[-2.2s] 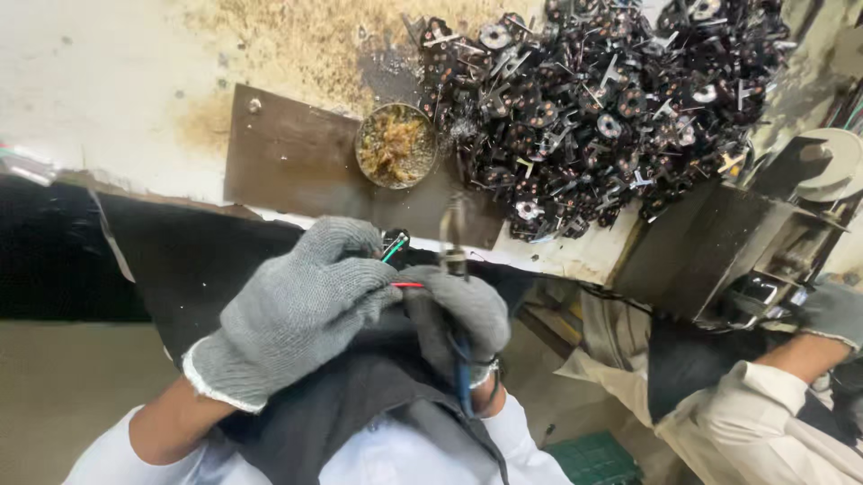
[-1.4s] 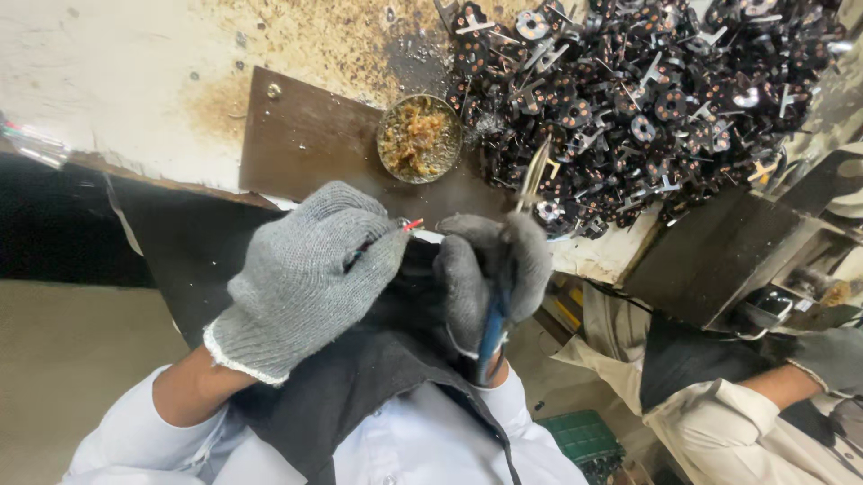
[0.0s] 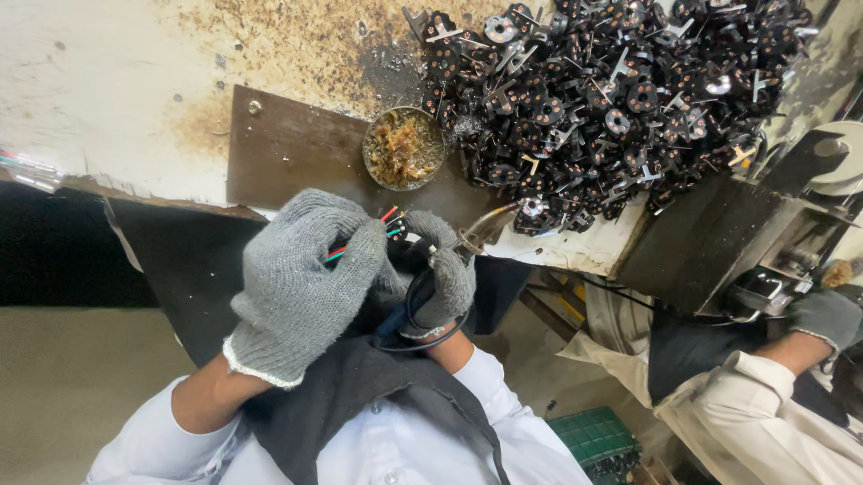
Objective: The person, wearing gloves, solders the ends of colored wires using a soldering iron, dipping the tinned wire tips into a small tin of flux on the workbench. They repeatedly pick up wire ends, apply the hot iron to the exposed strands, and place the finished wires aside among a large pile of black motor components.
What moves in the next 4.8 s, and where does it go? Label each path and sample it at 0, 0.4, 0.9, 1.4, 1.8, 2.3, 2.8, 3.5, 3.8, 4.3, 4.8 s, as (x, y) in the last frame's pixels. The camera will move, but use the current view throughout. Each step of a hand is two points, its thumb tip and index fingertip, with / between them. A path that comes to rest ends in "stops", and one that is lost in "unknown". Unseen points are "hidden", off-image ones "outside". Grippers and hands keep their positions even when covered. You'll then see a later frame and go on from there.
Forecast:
blue-handled soldering iron: (431, 276) (434, 278) (430, 264) (431, 265) (475, 291) (454, 306) (477, 297) (470, 303) (447, 316) (454, 302) (470, 294)
black cable with red, green and white wires: (344, 251) (353, 246) (355, 226) (357, 225) (362, 211) (365, 207) (361, 215) (363, 218) (365, 227) (362, 224) (357, 235)
small round black switch plate: (396, 229) (401, 220) (383, 209) (375, 208) (373, 197) (375, 193) (369, 204) (370, 207) (370, 216) (372, 209) (367, 217)
left hand: (376, 229)/(365, 224) (379, 223)/(373, 214) (377, 227)/(362, 214) (373, 237)/(357, 224) (373, 229)/(358, 212) (379, 223)/(359, 212) (368, 233)/(349, 222) (373, 239)/(356, 224) (373, 245)/(357, 232) (379, 239)/(359, 226) (374, 247)/(351, 238)
right hand: (438, 258)/(413, 224) (376, 239)/(404, 211) (387, 228)/(415, 231) (416, 268)/(451, 241) (429, 279)/(440, 256) (417, 290)/(425, 268) (429, 289)/(438, 268) (417, 301)/(424, 280) (408, 301)/(415, 280) (423, 285)/(429, 266) (431, 286)/(429, 261)

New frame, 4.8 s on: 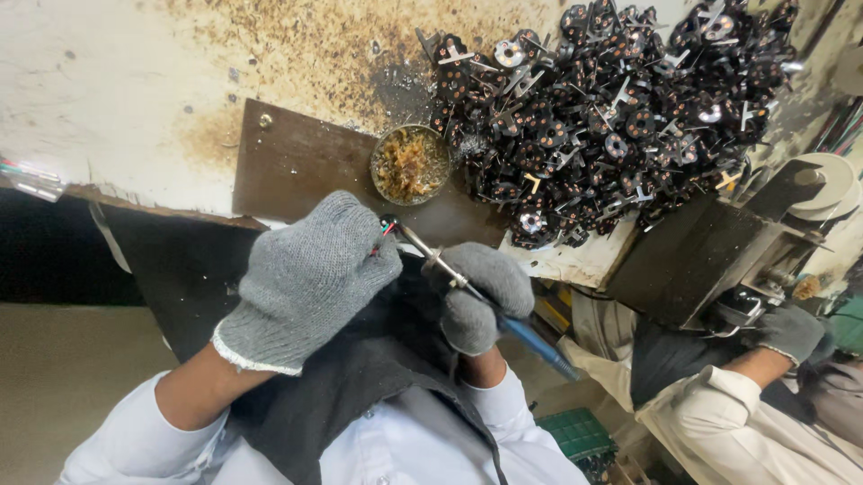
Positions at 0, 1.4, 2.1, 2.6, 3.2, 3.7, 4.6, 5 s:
blue-handled soldering iron: (483, 299) (485, 260) (420, 276) (449, 291) (439, 255) (451, 306) (461, 275) (492, 238)
black cable with red, green and white wires: (378, 241) (310, 253) (290, 256) (295, 246) (335, 231) (292, 293) hidden hidden
small round black switch plate: (388, 224) (328, 227) (312, 231) (321, 222) (353, 219) (346, 259) hidden hidden
small round black switch plate: hidden hidden (397, 223) (426, 219) stops
left hand: (393, 253)/(372, 244) (335, 254)/(301, 249) (317, 251)/(287, 248) (322, 241)/(294, 236) (343, 243)/(349, 194) (302, 315)/(285, 275) outside outside
right hand: (447, 292)/(441, 266) (452, 226)/(488, 214) (392, 248)/(397, 243) (421, 246)/(456, 236) (419, 231)/(426, 211) (418, 279)/(422, 263) (466, 232)/(492, 203) (491, 232)/(521, 209)

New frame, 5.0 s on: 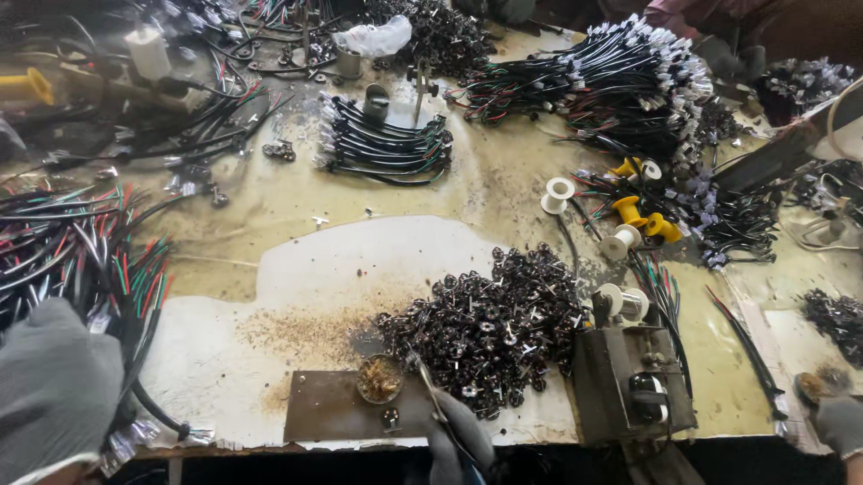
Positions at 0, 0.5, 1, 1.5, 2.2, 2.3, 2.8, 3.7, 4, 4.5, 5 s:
blue-handled soldering iron: (448, 428) (444, 471) (460, 454) (458, 461) (459, 469) (455, 455) (452, 445) (464, 460) (482, 477) outside (493, 470)
black cable with red, green and white wires: hidden outside (380, 469) (390, 484) outside (376, 484) (364, 433) (365, 461) (369, 457) (374, 466) (376, 467)
small round black switch plate: (390, 418) (390, 418) (390, 418) (390, 418) (390, 418) (390, 418) (390, 418) (390, 418) (390, 435) stops
left hand: (105, 351)/(83, 341) outside/(403, 472) (378, 477)/(378, 467) (386, 482)/outside outside (389, 475)/(381, 464) (383, 417)/(368, 420) (382, 449)/(371, 445) (387, 447)/(373, 441) (395, 464)/(380, 451) (397, 463)/(379, 454)
right hand: (445, 424)/(457, 398) (438, 462)/(453, 427) (437, 455)/(453, 417) outside/(436, 431) outside/(440, 432) (414, 472)/(438, 422) (418, 433)/(420, 423) (438, 460)/(442, 441) (450, 468)/(452, 461) outside (454, 473)/(451, 472)

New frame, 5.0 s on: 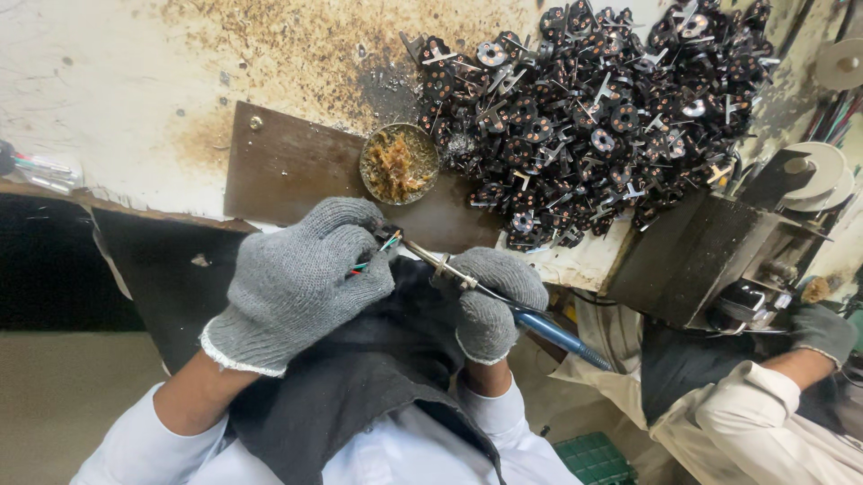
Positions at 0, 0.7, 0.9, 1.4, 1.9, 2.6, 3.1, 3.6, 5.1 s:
blue-handled soldering iron: (502, 300) (503, 304) (489, 310) (458, 327) (472, 320) (486, 309) (506, 309) (518, 287) (522, 310)
black cable with red, green and white wires: (360, 267) (363, 262) (363, 261) (364, 257) (387, 242) (387, 242) (388, 244) (383, 246) (383, 309)
small round black switch plate: (388, 234) (392, 234) (393, 233) (389, 231) (392, 232) (394, 234) (395, 234) (392, 235) (401, 270)
left hand: (390, 270)/(368, 253) (388, 264)/(368, 247) (384, 254)/(365, 246) (387, 264)/(368, 244) (385, 261)/(384, 240) (385, 262)/(384, 239) (387, 265)/(382, 242) (386, 259)/(378, 245) (395, 334)/(389, 307)
right hand: (455, 290)/(448, 276) (430, 285)/(446, 268) (464, 298)/(472, 278) (437, 309)/(445, 290) (446, 297)/(454, 275) (446, 295)/(454, 270) (476, 299)/(482, 276) (474, 259)/(495, 239) (464, 300)/(531, 274)

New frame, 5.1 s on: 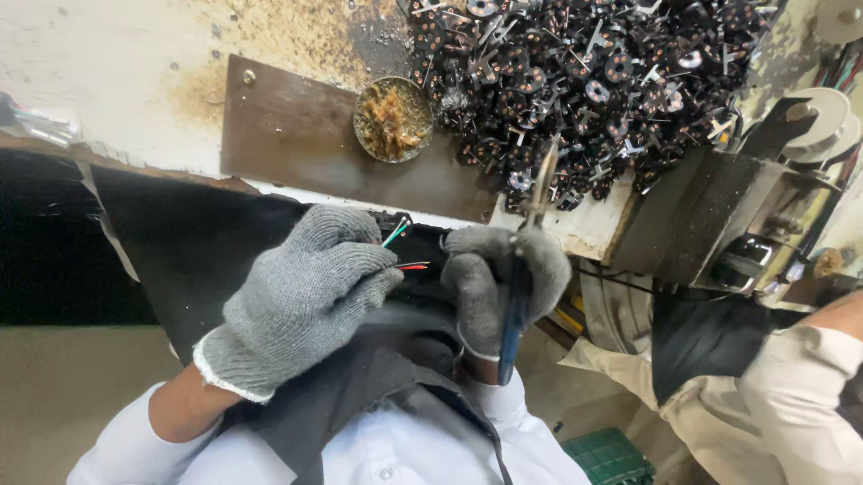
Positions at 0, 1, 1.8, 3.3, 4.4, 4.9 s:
blue-handled soldering iron: (522, 263) (502, 245) (457, 227) (492, 254) (496, 225) (459, 277)
black cable with red, green and white wires: (382, 257) (401, 237) (324, 199) (374, 185) (362, 197) (363, 196)
small round black switch plate: (399, 224) (406, 222) (377, 186) (385, 174) stops
left hand: (394, 282)/(388, 255) (399, 248)/(396, 229) (361, 186)/(347, 179) (385, 209)/(367, 193) (379, 194)/(355, 191) (383, 205)/(359, 194)
right hand: (464, 257)/(530, 226) (446, 231)/(501, 204) (398, 201)/(419, 184) (440, 243)/(437, 224) (459, 226)/(448, 219) (426, 267)/(428, 238)

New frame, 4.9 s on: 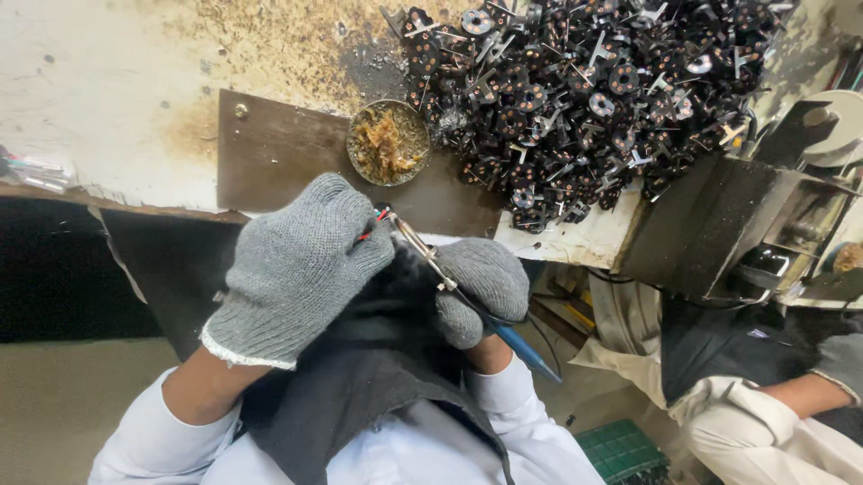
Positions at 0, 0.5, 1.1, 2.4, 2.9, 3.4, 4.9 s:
blue-handled soldering iron: (467, 299) (460, 300) (474, 295) (511, 278) (500, 277) (498, 274) (449, 239)
black cable with red, green and white wires: (368, 232) (368, 230) (370, 227) (372, 218) (376, 218) (378, 217) (311, 210)
small round black switch plate: (383, 212) (383, 209) (382, 207) (381, 209) (382, 210) (386, 210) (326, 188)
left hand: (388, 240)/(364, 230) (389, 235)/(367, 228) (389, 237)/(369, 224) (381, 231)/(362, 225) (383, 239)/(368, 221) (385, 236)/(370, 222) (328, 195)/(304, 207)
right hand: (433, 291)/(435, 260) (438, 293)/(439, 261) (438, 284)/(444, 257) (481, 269)/(492, 256) (467, 274)/(467, 246) (468, 277)/(473, 249) (415, 258)/(471, 212)

